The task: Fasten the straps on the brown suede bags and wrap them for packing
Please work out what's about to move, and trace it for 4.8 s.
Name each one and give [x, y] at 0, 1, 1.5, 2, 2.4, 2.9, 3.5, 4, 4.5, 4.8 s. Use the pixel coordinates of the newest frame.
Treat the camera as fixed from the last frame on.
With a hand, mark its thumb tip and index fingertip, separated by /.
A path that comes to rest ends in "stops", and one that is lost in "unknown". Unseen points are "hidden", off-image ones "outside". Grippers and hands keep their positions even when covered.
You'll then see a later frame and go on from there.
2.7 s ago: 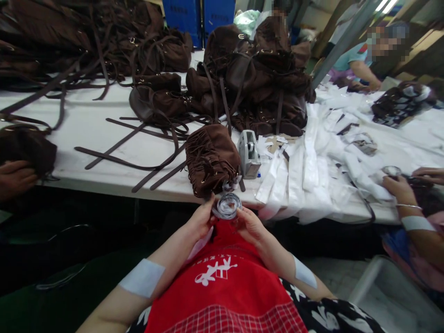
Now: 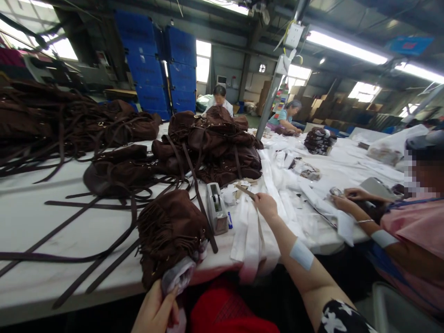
coiled strap in white wrap: [178, 277] [185, 275] [193, 276] [194, 278] [191, 276] [192, 290] [196, 279] [196, 280] [194, 284] [192, 286]
tan cardboard strip: [246, 191] [209, 276] [207, 294] [205, 290] [206, 295] [188, 281] hidden hidden [203, 295] [203, 301]
left hand: [178, 284]/[176, 296] [184, 286]/[179, 296] [186, 293]/[188, 283] [188, 294]/[194, 282] [188, 292]/[194, 281] [186, 307]/[196, 299] [195, 290]/[198, 290] [193, 291]/[197, 294] [197, 293]/[196, 291] [197, 292]/[194, 289]
right hand: [255, 195]/[254, 200] [222, 275]/[229, 288] [204, 301]/[201, 295] [201, 293]/[197, 295] [205, 305]/[202, 283] [200, 290]/[194, 295] [201, 285]/[201, 284] [200, 285]/[204, 286] [205, 287]/[204, 283] [205, 305]/[200, 292]

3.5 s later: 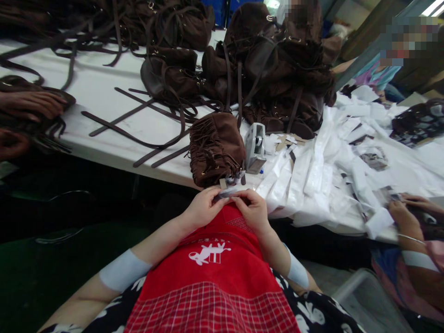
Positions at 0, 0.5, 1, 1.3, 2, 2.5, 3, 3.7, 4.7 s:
coiled strap in white wrap: [229, 192] [229, 193] [227, 194] [225, 195] [225, 194] [223, 197] [223, 195] [224, 198] [224, 205]
tan cardboard strip: hidden hidden [233, 204] [232, 207] [272, 198] [269, 185] stops
left hand: [227, 198]/[228, 200] [225, 198]/[226, 202] [228, 201]/[226, 200] [228, 200]/[224, 198] [226, 200]/[224, 198] [221, 204]/[223, 201] [227, 201]/[226, 196] [223, 206]/[225, 184] [224, 210]/[230, 205]
right hand: [233, 197]/[232, 197] [234, 196]/[235, 199] [236, 200]/[234, 197] [233, 210]/[231, 201] [284, 205]/[281, 200] [227, 207]/[221, 196] [231, 191]/[229, 196] [226, 198]/[227, 194] [233, 202]/[227, 204]

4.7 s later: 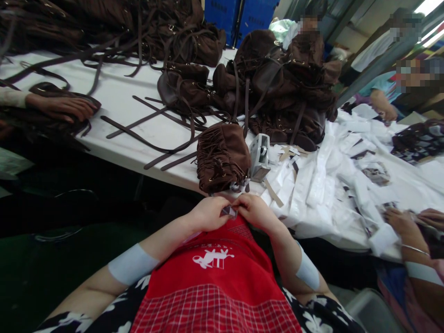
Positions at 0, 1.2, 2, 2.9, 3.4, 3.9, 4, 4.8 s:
coiled strap in white wrap: [229, 210] [226, 200] [227, 205] [223, 195] [227, 195] [223, 194] stops
left hand: [229, 215]/[235, 210] [230, 201]/[233, 198] [233, 209]/[236, 205] [231, 197]/[229, 193] [235, 195]/[231, 193] [232, 196]/[230, 194] [232, 196]/[230, 193] [229, 195]/[224, 190]
right hand: [238, 207]/[232, 210] [235, 204]/[229, 198] [236, 202]/[228, 202] [238, 209]/[229, 188] [236, 208]/[240, 181] [233, 203]/[225, 192] [234, 203]/[227, 192] [268, 162]/[266, 166]

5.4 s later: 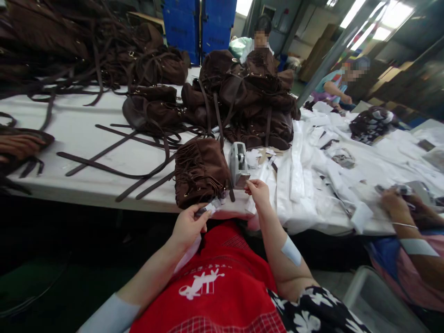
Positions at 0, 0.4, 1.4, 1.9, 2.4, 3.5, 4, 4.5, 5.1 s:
brown fringed suede bag: [201, 171] [201, 171] [201, 171] [201, 171] [201, 171] [201, 171] [201, 175] [209, 171] [200, 185]
coiled strap in white wrap: [206, 210] [208, 206] [206, 208] [209, 210] [213, 213] [192, 222] [192, 222] [189, 222] [188, 246]
piece of clear tape: [243, 185] [231, 200] [211, 211] [211, 211] hidden hidden hidden hidden hidden
left hand: [213, 210]/[210, 205] [213, 209]/[211, 203] [213, 208]/[208, 207] [208, 209]/[211, 211] [212, 219]/[212, 214] [184, 243]/[190, 235] [174, 247]/[177, 241] [173, 241]/[175, 237] [200, 240]/[215, 230]
right hand: [246, 180]/[247, 183] [233, 198]/[236, 201] [210, 214]/[214, 217] [213, 216]/[214, 217] [216, 217]/[214, 218] [233, 204]/[233, 202] [217, 196]/[230, 171] [233, 161]/[228, 160] [224, 166]/[220, 168]

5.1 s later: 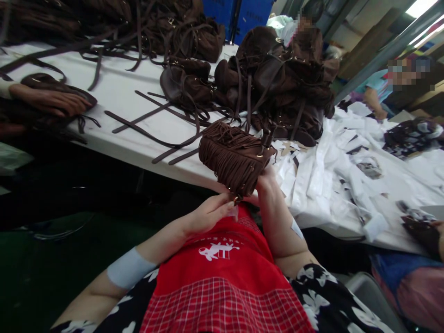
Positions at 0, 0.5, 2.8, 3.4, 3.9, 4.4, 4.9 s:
brown fringed suede bag: [234, 159] [230, 161] [336, 96] [356, 156] stops
coiled strap in white wrap: [208, 213] [208, 236] [283, 173] [322, 139] stops
left hand: [232, 204]/[242, 201] [221, 202]/[234, 201] unknown
right hand: [255, 148]/[252, 149] [249, 152]/[250, 152] outside [304, 136]/[305, 136] [223, 152]/[220, 142] [228, 179]/[223, 172] [228, 179]/[224, 170]

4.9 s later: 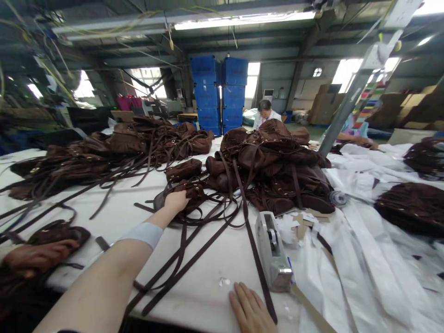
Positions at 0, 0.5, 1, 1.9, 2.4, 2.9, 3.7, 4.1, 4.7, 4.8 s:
brown fringed suede bag: [182, 197] [142, 231] outside outside outside outside outside outside outside outside
left hand: [191, 197]/[186, 196] [115, 202]/[126, 197] outside outside/[201, 332] outside outside outside outside outside outside
right hand: [240, 310]/[230, 295] [237, 325]/[235, 296] outside/[259, 326] outside outside outside outside outside outside outside

